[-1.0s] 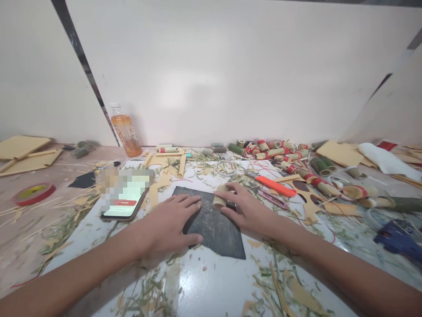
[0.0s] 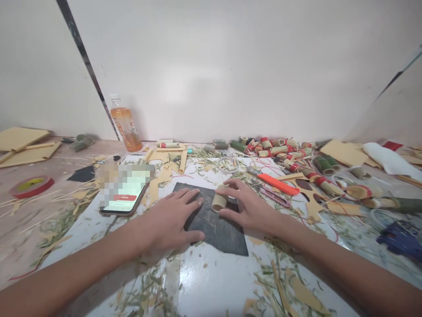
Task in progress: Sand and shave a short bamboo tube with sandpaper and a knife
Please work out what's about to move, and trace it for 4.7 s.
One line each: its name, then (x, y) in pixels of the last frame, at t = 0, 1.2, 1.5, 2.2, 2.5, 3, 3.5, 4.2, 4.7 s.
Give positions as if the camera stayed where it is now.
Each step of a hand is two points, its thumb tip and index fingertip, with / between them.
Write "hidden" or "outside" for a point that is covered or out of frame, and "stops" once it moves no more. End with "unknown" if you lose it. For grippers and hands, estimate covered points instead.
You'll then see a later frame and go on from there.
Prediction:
short pale bamboo tube: (220, 199) (232, 197) (239, 194) (239, 202) (234, 209) (228, 206) (226, 208) (228, 203) (225, 200)
dark sandpaper sheet: (210, 220) (212, 217) (216, 212) (212, 224) (208, 234) (205, 227) (202, 228) stops
left hand: (206, 235)/(203, 201) (200, 225)/(200, 207) (209, 224)/(211, 204) (208, 257)/(220, 219) (204, 275)/(221, 229) (207, 247)/(217, 223) (205, 246)/(213, 212) (206, 246)/(213, 212) (204, 246)/(209, 207)
right hand: (221, 211)/(215, 195) (231, 197)/(233, 192) (242, 181)/(231, 185) (239, 221)/(226, 187) (224, 233)/(221, 195) (228, 224)/(223, 200) (227, 225)/(223, 203) (229, 213)/(223, 196) (228, 213)/(223, 201)

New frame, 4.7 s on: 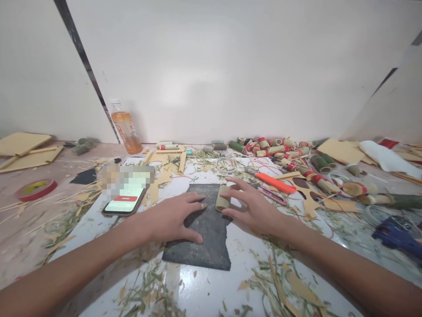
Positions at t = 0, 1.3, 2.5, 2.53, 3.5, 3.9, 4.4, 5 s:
short pale bamboo tube: (223, 198) (220, 196) (214, 209) (215, 210) (217, 208) (222, 208) (222, 202) (214, 206)
left hand: (203, 243)/(208, 206) (204, 240)/(205, 200) (224, 218)/(219, 202) (223, 218)/(219, 202) (212, 197)/(216, 203) (212, 207)/(222, 197) (215, 228)/(210, 191) (204, 252)/(209, 205)
right hand: (226, 211)/(221, 199) (222, 207)/(215, 194) (215, 198)/(212, 192) (215, 197)/(214, 195) (223, 194)/(209, 195) (225, 190)/(218, 213) (219, 198)/(223, 199) (212, 217)/(197, 197)

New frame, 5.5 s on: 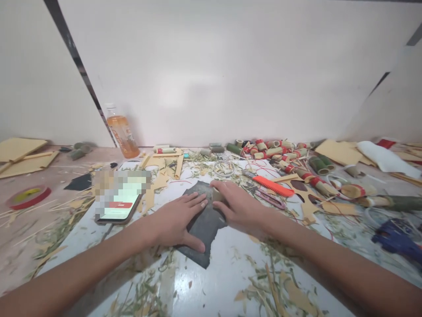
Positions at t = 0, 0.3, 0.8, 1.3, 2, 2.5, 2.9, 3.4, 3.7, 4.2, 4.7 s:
short pale bamboo tube: (218, 195) (217, 198) (221, 190) (206, 220) (209, 206) (187, 219) (196, 202) (195, 208) (195, 214) stops
dark sandpaper sheet: (203, 222) (203, 224) (203, 226) (200, 228) (184, 233) stops
orange utility knife: (272, 185) (272, 185) (272, 185) (272, 185) (272, 185) (263, 183) (236, 211) (227, 214) (228, 220) stops
left hand: (204, 256)/(209, 203) (205, 258)/(208, 205) (207, 259)/(207, 204) (205, 262)/(205, 203) (205, 181)/(213, 188) (197, 204)/(197, 189) (209, 211)/(207, 201) (212, 223)/(202, 213) (215, 228)/(193, 221) (214, 228)/(188, 223) (213, 225)/(188, 218)
right hand: (215, 208)/(207, 192) (214, 209)/(207, 192) (218, 196)/(213, 182) (208, 217)/(199, 202) (213, 225)/(196, 193) (266, 183)/(268, 186) (244, 220)/(240, 220) (224, 220)/(231, 220) (224, 225)/(236, 226) (224, 229)/(235, 228) (220, 227)/(233, 226)

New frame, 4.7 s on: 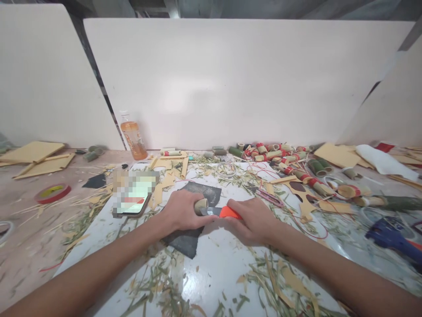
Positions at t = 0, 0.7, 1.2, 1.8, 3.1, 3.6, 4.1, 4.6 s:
short pale bamboo tube: (201, 207) (198, 202) (198, 201) (200, 203) (199, 207) (199, 206) (196, 199) (201, 203)
orange utility knife: (229, 213) (226, 209) (226, 208) (229, 211) (230, 215) (229, 212) (236, 198) (230, 212)
left hand: (217, 217)/(194, 211) (215, 210)/(190, 209) (214, 205)/(191, 209) (218, 219)/(200, 209) (217, 218)/(194, 213) (217, 213)/(192, 209) (214, 204)/(193, 207) (212, 214)/(203, 210)
right hand: (223, 218)/(235, 218) (223, 212)/(234, 215) (223, 208)/(234, 212) (225, 214)/(235, 216) (223, 218)/(236, 222) (223, 214)/(234, 218) (230, 197)/(238, 208) (224, 215)/(235, 219)

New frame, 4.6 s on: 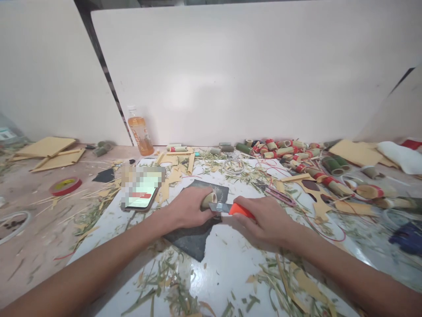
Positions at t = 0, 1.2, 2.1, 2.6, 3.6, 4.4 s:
short pale bamboo tube: (209, 201) (205, 199) (204, 198) (207, 198) (206, 214) (206, 214)
orange utility knife: (239, 210) (242, 202) (242, 201) (241, 210) (237, 225) (237, 226)
left hand: (220, 212)/(210, 208) (226, 207)/(201, 205) (225, 208)/(201, 205) (217, 205)/(216, 202) (224, 232)/(201, 217) (228, 233)/(200, 215)
right hand: (233, 214)/(244, 218) (236, 202)/(245, 211) (235, 201)/(245, 211) (235, 210)/(242, 218) (227, 229)/(241, 233) (230, 231)/(242, 236)

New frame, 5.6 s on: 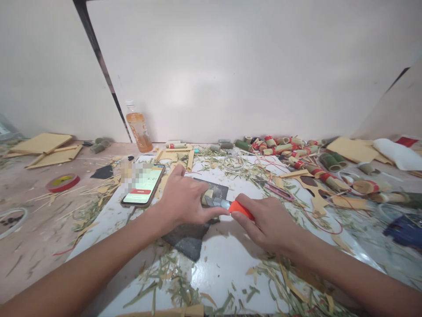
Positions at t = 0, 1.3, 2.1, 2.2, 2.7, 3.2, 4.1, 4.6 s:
orange utility knife: (239, 210) (238, 213) (238, 210) (239, 209) (240, 200) (238, 212) (241, 203) (240, 209)
left hand: (228, 211)/(197, 202) (223, 218)/(200, 206) (226, 210)/(197, 203) (226, 209)/(197, 203) (223, 204)/(201, 198) (224, 214)/(206, 205) (226, 201)/(200, 201) (216, 202)/(211, 201)
right hand: (233, 211)/(243, 216) (230, 216)/(238, 218) (232, 212)/(242, 217) (231, 211)/(241, 216) (234, 202)/(244, 211) (231, 214)/(240, 219) (235, 203)/(245, 212) (231, 210)/(241, 218)

